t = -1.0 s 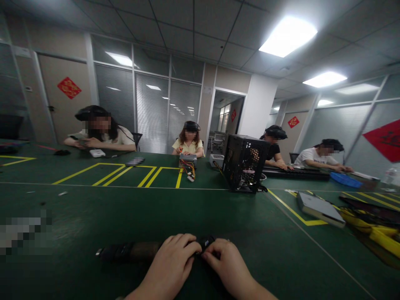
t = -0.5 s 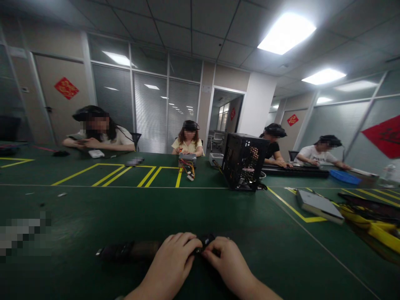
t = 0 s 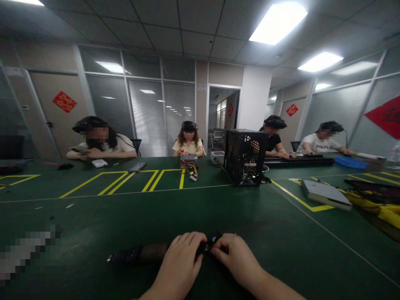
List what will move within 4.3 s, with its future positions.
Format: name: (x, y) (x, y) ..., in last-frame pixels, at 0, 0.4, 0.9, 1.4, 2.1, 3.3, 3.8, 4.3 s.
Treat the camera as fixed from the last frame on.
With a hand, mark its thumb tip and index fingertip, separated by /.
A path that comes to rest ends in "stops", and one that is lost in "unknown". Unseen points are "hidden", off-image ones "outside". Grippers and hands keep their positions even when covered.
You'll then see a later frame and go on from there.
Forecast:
left hand: (197, 255)/(208, 245) (199, 255)/(209, 249) (201, 255)/(209, 250) (203, 259)/(207, 257) (202, 257)/(208, 256) stops
right hand: (214, 250)/(214, 256) (215, 248)/(214, 253) (215, 252)/(214, 256) (214, 258)/(213, 261) (213, 261)/(214, 262) (216, 257)/(216, 260) stops

